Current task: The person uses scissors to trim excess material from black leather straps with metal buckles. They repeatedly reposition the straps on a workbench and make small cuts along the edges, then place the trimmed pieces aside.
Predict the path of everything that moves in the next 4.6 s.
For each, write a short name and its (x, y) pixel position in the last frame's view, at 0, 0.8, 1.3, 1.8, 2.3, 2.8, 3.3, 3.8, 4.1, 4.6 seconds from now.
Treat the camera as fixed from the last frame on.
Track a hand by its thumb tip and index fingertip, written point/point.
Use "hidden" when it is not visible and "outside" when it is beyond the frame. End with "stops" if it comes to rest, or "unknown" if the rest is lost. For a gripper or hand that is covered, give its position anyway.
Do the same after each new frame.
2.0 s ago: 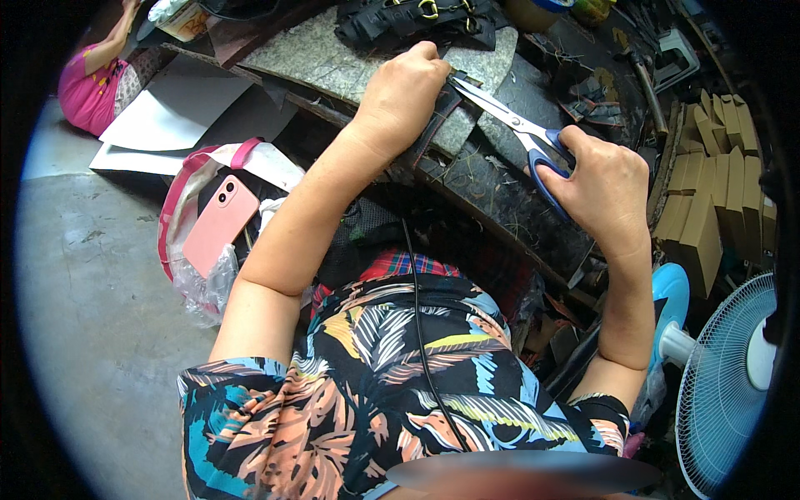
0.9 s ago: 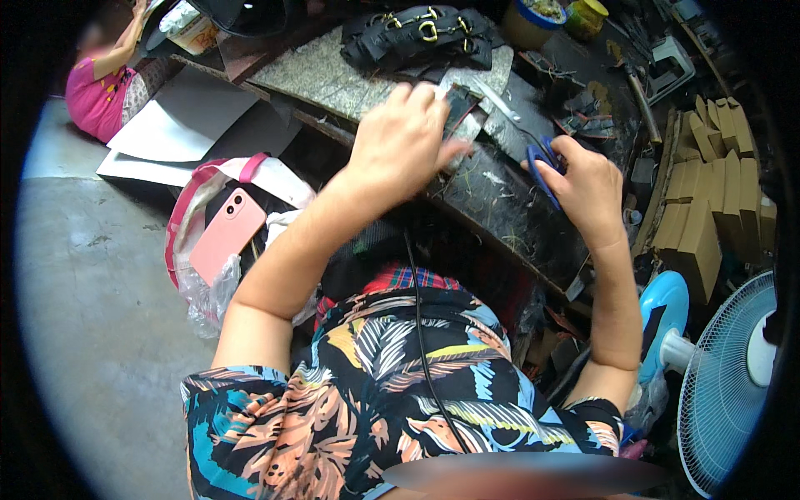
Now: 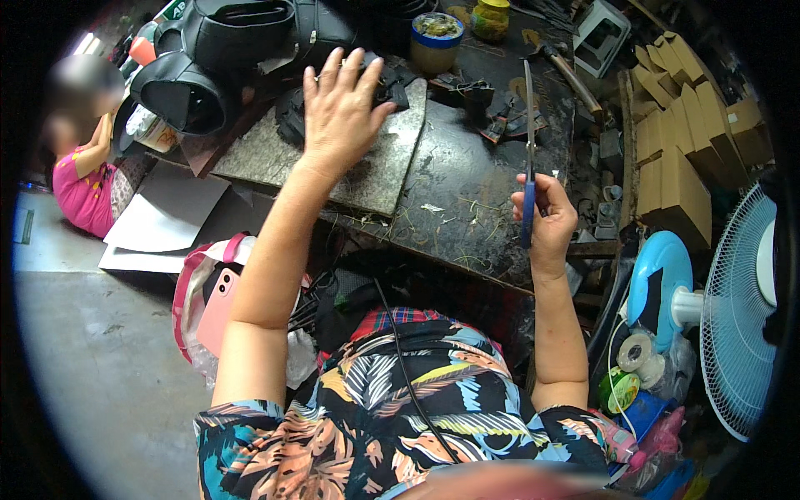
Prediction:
blue-handled scissors: (530, 156) (487, 204) (483, 219) (507, 220) (522, 221) (486, 221) (474, 188) (503, 232) (508, 242) (518, 200)
black leather strap with gold buckle: (375, 90) (385, 112) stops
black leather strap with gold buckle: hidden (447, 121) (471, 147) (472, 150) (447, 187) (429, 191) (416, 205) (388, 198) (390, 206) (381, 186)
left hand: (390, 103)/(386, 60) (440, 136)/(432, 125) (454, 155)/(452, 145) (456, 158)/(458, 146) (392, 187)/(417, 174) (391, 171)/(386, 132) (388, 164)/(389, 127) (348, 166)/(363, 147) (349, 175)/(366, 157) (339, 167)/(354, 154)
right hand: (514, 193)/(519, 182) (506, 242)/(465, 242) (517, 243)/(451, 261) (537, 240)/(488, 261) (513, 261)/(521, 258) (494, 251)/(505, 264) (495, 195)/(488, 232) (519, 247)/(528, 272) (524, 262)/(541, 283) (528, 225)/(542, 242)

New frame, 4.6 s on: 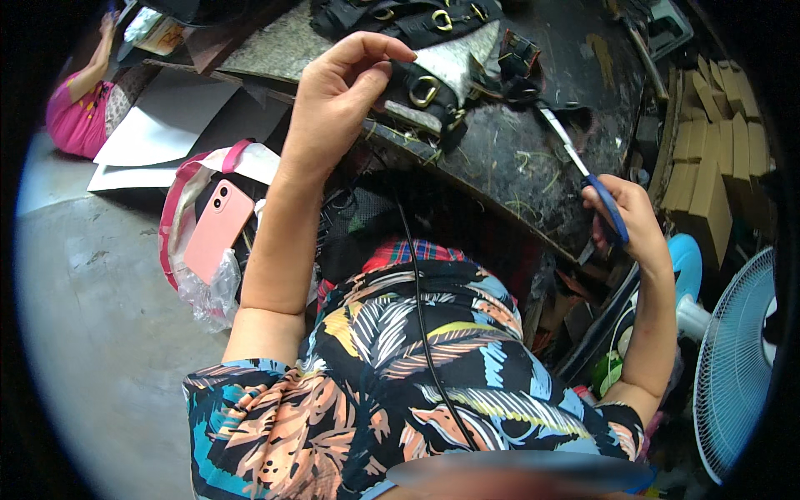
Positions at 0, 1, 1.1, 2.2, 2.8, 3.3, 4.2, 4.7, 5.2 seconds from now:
blue-handled scissors: (575, 156) (531, 143) (531, 143) (533, 150) (488, 130) (490, 125) (494, 112) (477, 101) (478, 95)
black leather strap with gold buckle: (434, 100) (448, 98) (448, 99) (459, 105) (431, 92) stops
left hand: (385, 68)/(407, 57) (441, 101)/(460, 63) (441, 100)/(460, 61) (457, 72)/(451, 69) (388, 92)/(387, 61) (394, 91)/(388, 85) (391, 81)/(385, 76) stops
right hand: (581, 185)/(588, 207) (547, 191)/(577, 171) (549, 187)/(575, 169) (548, 199)/(573, 178) (529, 175)/(545, 143) (537, 169)/(548, 135) (543, 155)/(558, 123) (534, 133)/(537, 102) (541, 129)/(542, 97)

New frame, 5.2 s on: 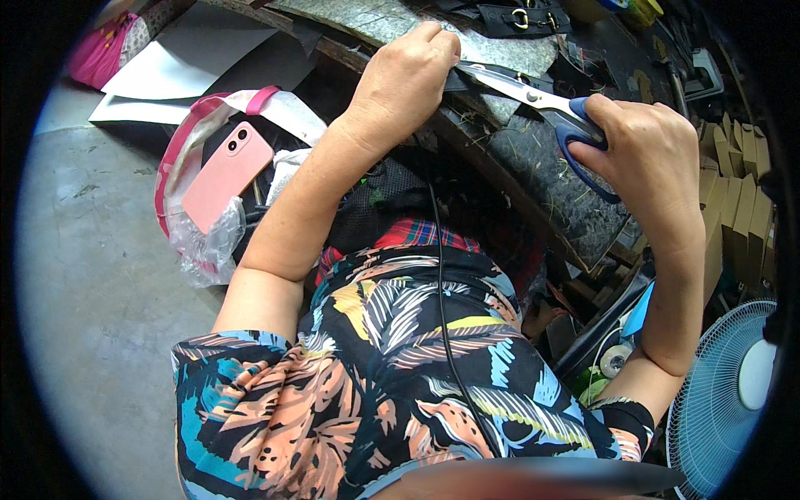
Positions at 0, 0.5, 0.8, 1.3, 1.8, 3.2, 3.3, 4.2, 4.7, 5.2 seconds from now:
blue-handled scissors: (538, 97) (549, 116) (544, 119) (539, 121) (580, 125) (599, 154) (598, 155) (588, 139) (580, 138) (578, 126)
black leather strap with gold buckle: (494, 77) (498, 79) (498, 80) (500, 79) (494, 78) (481, 87) (481, 88) (515, 82) stops
left hand: (454, 56)/(447, 48) (453, 68)/(453, 58) (446, 70)/(449, 61) (451, 66)/(451, 57) (456, 86)/(460, 55) (523, 82)/(533, 79) (528, 85)/(536, 81) (527, 60)/(518, 54) (515, 56)/(518, 52) (516, 59)/(520, 48)
right hand: (587, 145)/(597, 117) (592, 165)/(605, 130) (587, 167)/(602, 134) (576, 171)/(592, 145) (597, 167)/(620, 152) (610, 199)/(630, 187) (611, 199)/(631, 186) (601, 184)/(626, 171) (588, 186)/(615, 171) (593, 170)/(618, 159)

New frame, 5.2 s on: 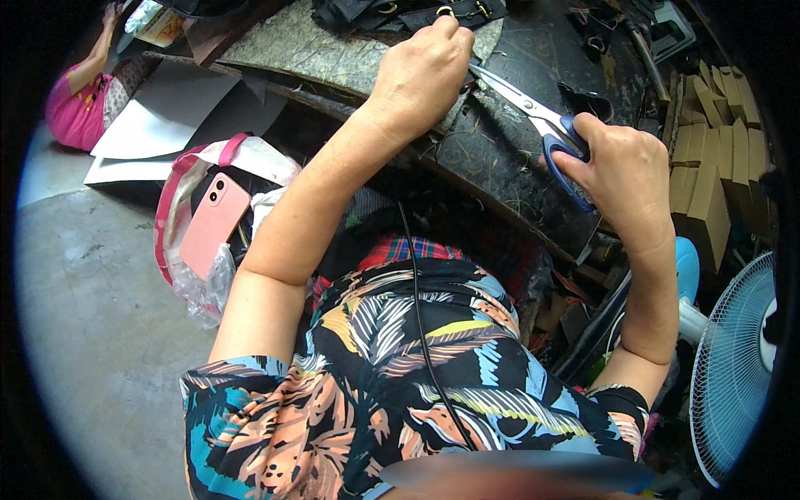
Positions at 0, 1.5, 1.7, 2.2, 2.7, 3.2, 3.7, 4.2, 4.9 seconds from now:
blue-handled scissors: (534, 110) (507, 122) (514, 116) (503, 110) (501, 108) (498, 105) (572, 110) (583, 141) (567, 149)
black leather strap with gold buckle: (462, 77) (451, 61) (449, 62) (455, 58) (451, 58) (454, 57) (462, 53) (456, 11) (429, 58)
left hand: (457, 57)/(458, 45) (410, 65)/(412, 57) (408, 59)/(405, 48) (417, 61)/(414, 54) (408, 63)/(412, 51) (417, 57)/(415, 49) (447, 93)/(448, 62) (446, 11)/outside (403, 76)/(414, 59)
right hand: (558, 152)/(583, 135) (544, 170)/(558, 144) (551, 160)/(567, 135) (539, 154)/(563, 130) (541, 151)/(563, 129) (539, 149)/(559, 123) (562, 140)/(564, 136) (567, 171)/(567, 164) (554, 175)/(562, 164)

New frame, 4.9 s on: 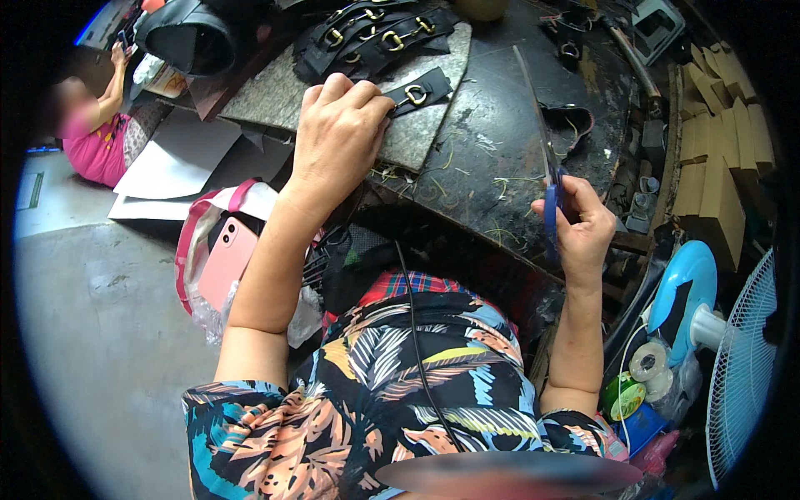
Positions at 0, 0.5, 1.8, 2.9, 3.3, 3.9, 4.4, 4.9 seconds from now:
blue-handled scissors: (550, 169) (499, 152) (498, 139) (519, 161) (488, 162) (481, 155) stops
black leather strap with gold buckle: (402, 99) (421, 93) (398, 109) (417, 112) (429, 118) (441, 115) stops
left hand: (383, 119)/(390, 102) (420, 95)/(421, 86) (362, 146)/(364, 120) (367, 123)/(372, 93) (381, 123)/(381, 94) (377, 117)/(373, 109) (365, 117)/(370, 107) (370, 120)/(377, 113)
right hand: (537, 198)/(548, 185) (523, 192)/(545, 173) (507, 182)/(527, 154) (516, 208)/(539, 180) (511, 207)/(529, 181) (505, 203)/(532, 189) stops

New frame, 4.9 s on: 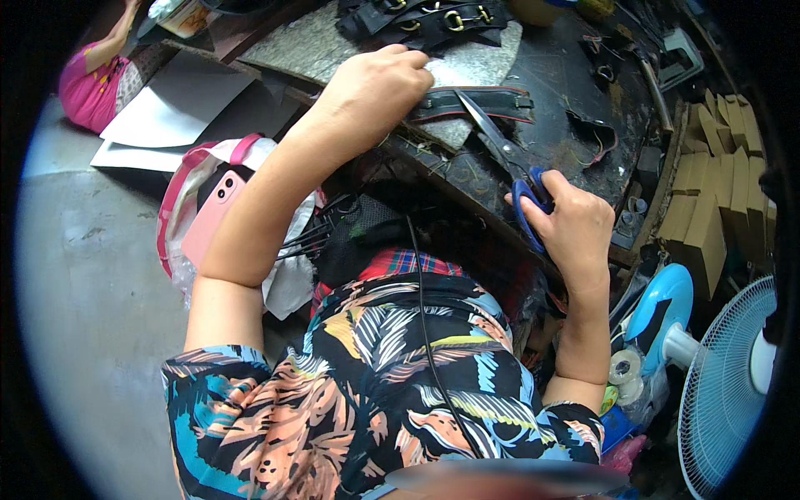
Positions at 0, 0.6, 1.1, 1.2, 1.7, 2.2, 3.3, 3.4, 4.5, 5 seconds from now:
blue-handled scissors: (506, 152) (508, 150) (587, 74) (559, 68) (518, 78) (527, 93) (647, 174) (646, 177) (584, 203) (590, 141)
black leather strap with gold buckle: (469, 104) (470, 103) (482, 115) (483, 114) (497, 133) (506, 151) (440, 45) stops
black leather strap with red edging: (594, 132) (594, 132) (594, 132) (594, 132) (594, 132) (594, 132) (603, 145) (604, 143) (490, 120) (537, 171)
left hand: (406, 92)/(415, 86) (408, 83)/(411, 68) (460, 96)/(455, 85) (473, 98)/(463, 72) (488, 124)/(493, 89) (495, 152)/(502, 114) (569, 139)/(569, 120) (571, 135)/(567, 118) (451, 104)/(433, 100) (534, 188)/(527, 180)
right hand: (518, 196)/(546, 190) (521, 194)/(546, 188) (518, 132)/(540, 97) (499, 111)/(523, 77) (495, 123)/(518, 97) (503, 143)/(524, 119) (592, 181)/(609, 175) (589, 190)/(603, 181) (573, 256)/(554, 242) (519, 205)/(554, 164)

